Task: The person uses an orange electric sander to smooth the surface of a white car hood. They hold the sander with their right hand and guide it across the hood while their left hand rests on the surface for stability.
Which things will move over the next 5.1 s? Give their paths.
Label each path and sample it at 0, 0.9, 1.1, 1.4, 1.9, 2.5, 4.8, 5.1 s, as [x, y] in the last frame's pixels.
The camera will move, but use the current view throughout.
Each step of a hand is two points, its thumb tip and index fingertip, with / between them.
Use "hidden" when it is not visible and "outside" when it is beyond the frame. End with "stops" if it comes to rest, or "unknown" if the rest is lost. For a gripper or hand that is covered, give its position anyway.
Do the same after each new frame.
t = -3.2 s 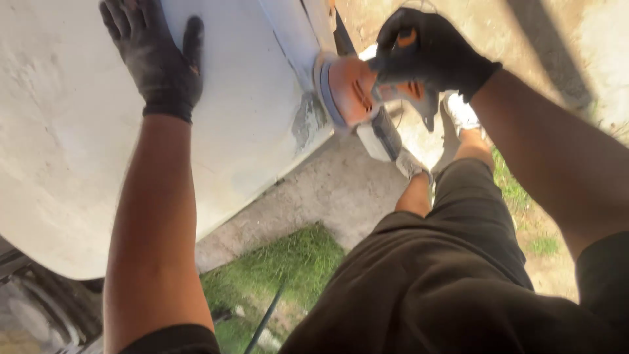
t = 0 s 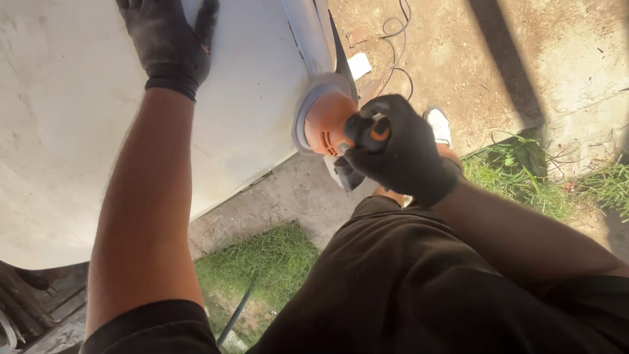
orange electric sander: [339, 126] [358, 90] [370, 86] [355, 120] [355, 130] [335, 156] [304, 183] [339, 159]
right hand: [365, 148]/[373, 114] [381, 98]/[377, 60] [387, 97]/[392, 66] [372, 142]/[384, 110] [367, 155]/[383, 128] [336, 183]/[350, 171] [316, 190]/[328, 187] [361, 158]/[377, 162]

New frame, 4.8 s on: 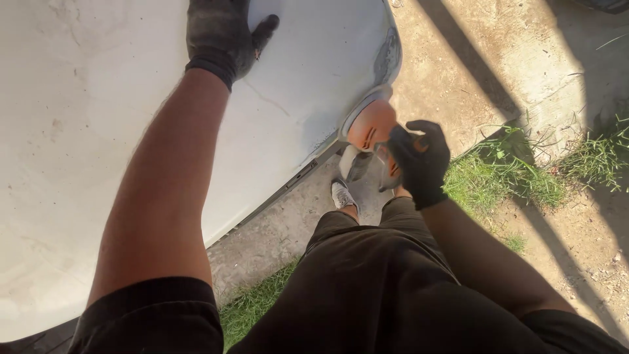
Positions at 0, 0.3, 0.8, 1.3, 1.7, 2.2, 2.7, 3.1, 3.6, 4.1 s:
orange electric sander: [379, 133] [411, 103] [387, 124] [397, 114] [438, 58] [434, 59] [441, 38] [424, 22] outside [404, 19]
left hand: [273, 16]/outside [272, 18]/outside [404, 161]/[409, 122] [409, 129]/[423, 104] [244, 23]/outside [235, 3]/outside [236, 4]/outside [238, 5]/outside [242, 2]/outside outside
right hand: [394, 137]/[409, 129] [436, 94]/[455, 93] [402, 122]/[419, 119] [394, 144]/[435, 112] [457, 43]/[470, 18] [455, 57]/[470, 9] [458, 23]/outside [439, 25]/outside outside [416, 21]/outside

